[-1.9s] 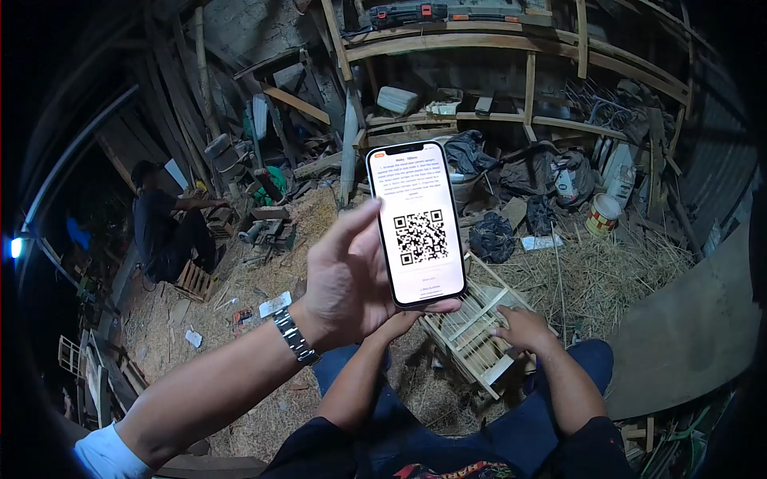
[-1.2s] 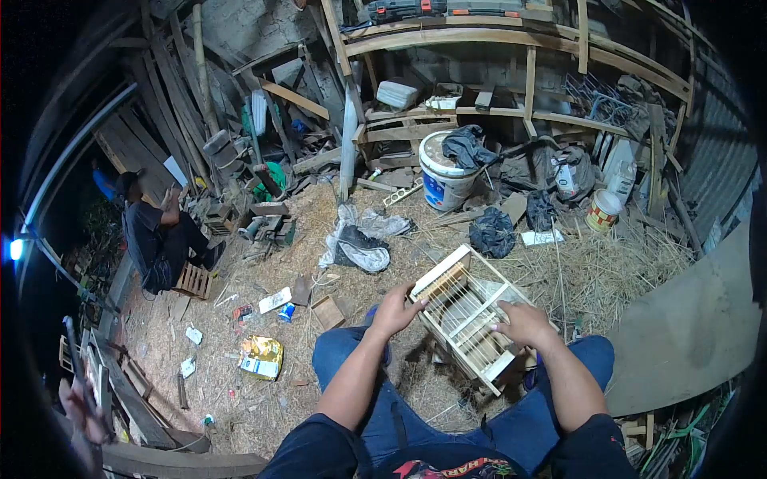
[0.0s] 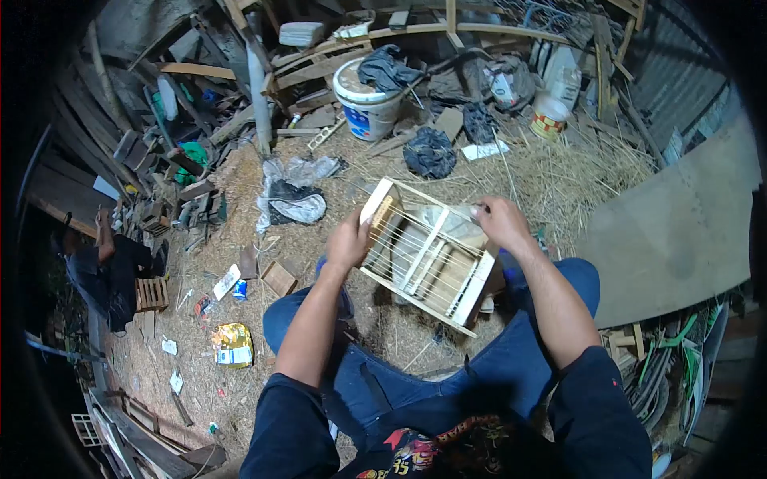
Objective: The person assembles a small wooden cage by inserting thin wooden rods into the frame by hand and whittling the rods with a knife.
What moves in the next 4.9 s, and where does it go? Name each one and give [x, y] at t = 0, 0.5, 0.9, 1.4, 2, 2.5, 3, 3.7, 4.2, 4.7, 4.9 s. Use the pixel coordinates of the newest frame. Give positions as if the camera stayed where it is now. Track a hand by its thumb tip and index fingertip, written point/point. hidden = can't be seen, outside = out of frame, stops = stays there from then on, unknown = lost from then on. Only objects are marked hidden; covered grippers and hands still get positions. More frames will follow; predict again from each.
small wooden cage: [427, 255] [412, 275] [406, 281] [404, 285] [403, 282] [406, 275] [408, 270] stops
left hand: [368, 219]/[362, 211] [348, 240]/[347, 228] [340, 242]/[339, 231] [336, 244]/[335, 233] [337, 242]/[335, 230] [342, 237]/[340, 227] [346, 231]/[343, 221] stops
right hand: [474, 212]/[481, 205] [464, 208]/[468, 205] [486, 215]/[488, 215] [470, 222]/[473, 221] [452, 236]/[454, 234] [451, 230]/[449, 233] [449, 231]/[448, 234] [453, 227]/[449, 228] [454, 226]/[454, 227] [460, 222]/[456, 222] [459, 221]/[456, 220]

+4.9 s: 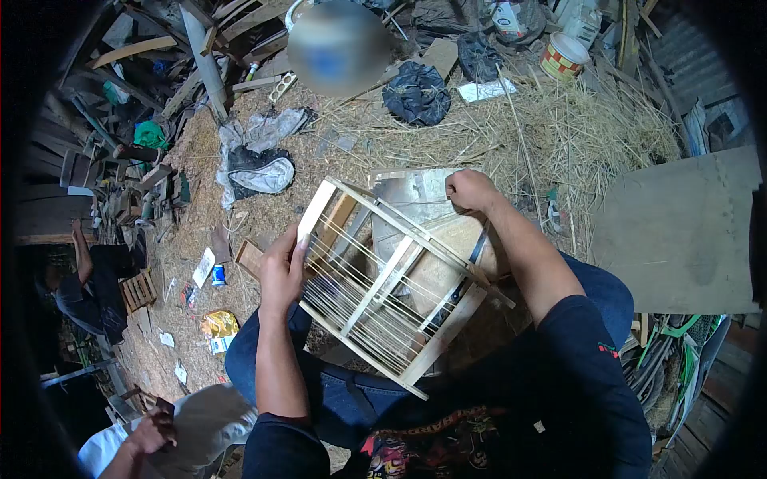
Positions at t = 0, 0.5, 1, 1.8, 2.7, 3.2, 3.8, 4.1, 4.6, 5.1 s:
small wooden cage: [393, 284] [397, 283] [421, 278] [414, 282] [411, 274] [404, 274] stops
thin wooden rod: [421, 201] [424, 174] [437, 194] [416, 230] [507, 279] [495, 282] [493, 279] [494, 277] [472, 262] [460, 252]
left hand: [303, 242]/[299, 224] [306, 239]/[302, 223] [332, 224]/[328, 207] [338, 223]/[334, 204] [325, 223]/[323, 206] stops
right hand: [457, 195]/[452, 193] [454, 156]/[455, 156] [469, 184]/[475, 189] [432, 241]/[431, 231] [509, 281]/[508, 276] [512, 282]/[511, 284] [511, 279]/[510, 278] [511, 278]/[508, 279] [491, 277]/[490, 273] [473, 268]/[480, 266]

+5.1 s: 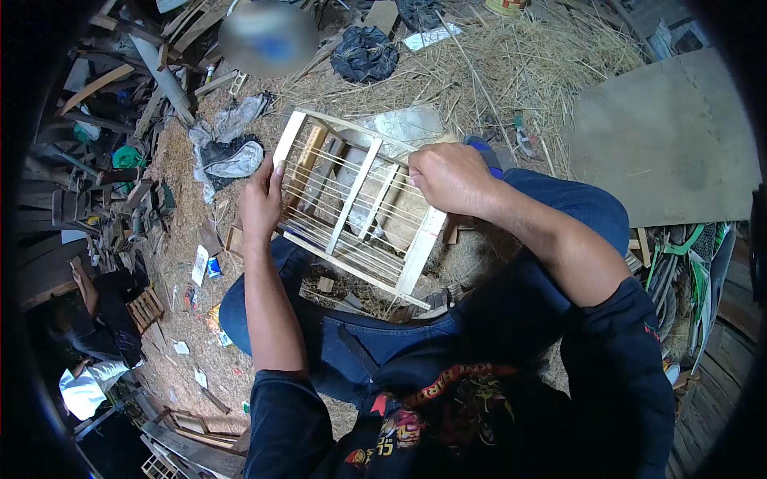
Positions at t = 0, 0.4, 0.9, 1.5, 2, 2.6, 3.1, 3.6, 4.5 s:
thin wooden rod: [401, 165] [388, 162] [390, 162] [387, 163] [387, 160] [355, 152] [349, 151] [349, 157] [361, 170]
right hand: [418, 178]/[426, 176] [400, 171]/[407, 171] [412, 174]/[415, 175] [400, 170]/[408, 171] [400, 170]/[406, 170] [358, 152]/[359, 141] [353, 151]/[356, 148] [344, 147]/[349, 145] [333, 139]/[342, 138]

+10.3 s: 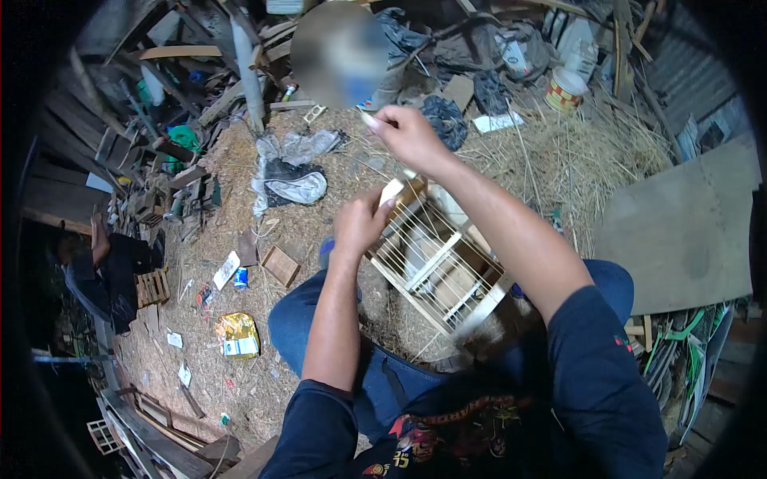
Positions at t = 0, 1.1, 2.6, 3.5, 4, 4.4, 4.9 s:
thin wooden rod: [389, 134] [453, 305] [431, 309] [430, 315] [378, 349] [329, 383] [318, 375]
knife with wooden handle: hidden [494, 253] [491, 254] [501, 221] [544, 158] [366, 293] [331, 322]
left hand: [390, 202]/[384, 190] [449, 248]/[453, 244] [431, 260]/[436, 258] [426, 261]/[429, 252] [367, 299]/[372, 281] [322, 346]/[326, 333] [314, 342]/[318, 333]
right hand: [368, 124]/[374, 133] [513, 233]/[513, 240] [485, 245]/[496, 244] [503, 205]/[502, 204] [544, 140]/[550, 135] [371, 292]/[366, 269] [339, 328]/[336, 316]

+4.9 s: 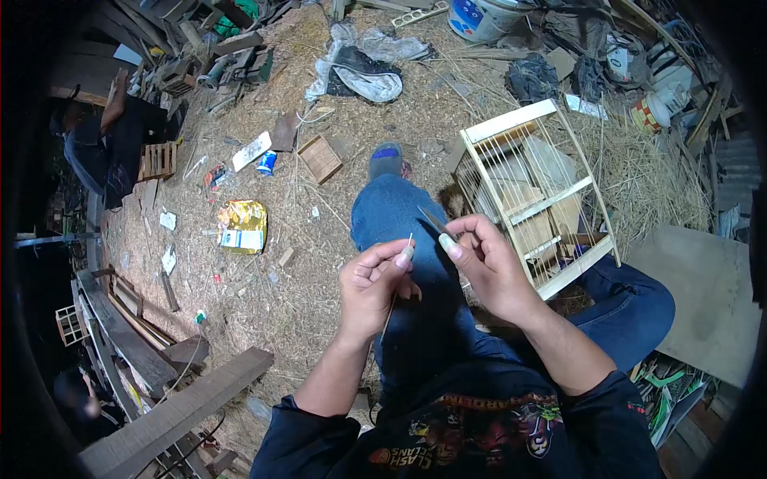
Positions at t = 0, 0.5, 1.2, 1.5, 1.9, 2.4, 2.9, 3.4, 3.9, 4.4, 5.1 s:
knife with wooden handle: [446, 235] [427, 244] [419, 238] [420, 237] [419, 237] [418, 235] [419, 236] [417, 239] [414, 235] [414, 233] [418, 239]
right hand: [449, 246]/[444, 229] [432, 260]/[428, 229] [428, 249]/[435, 237] [429, 248]/[436, 238] [430, 246]/[434, 235] [431, 245]/[434, 236] [431, 245]/[434, 237] [428, 249]/[432, 237] [426, 245]/[431, 237] [427, 240]/[431, 237] [430, 248]/[434, 238]

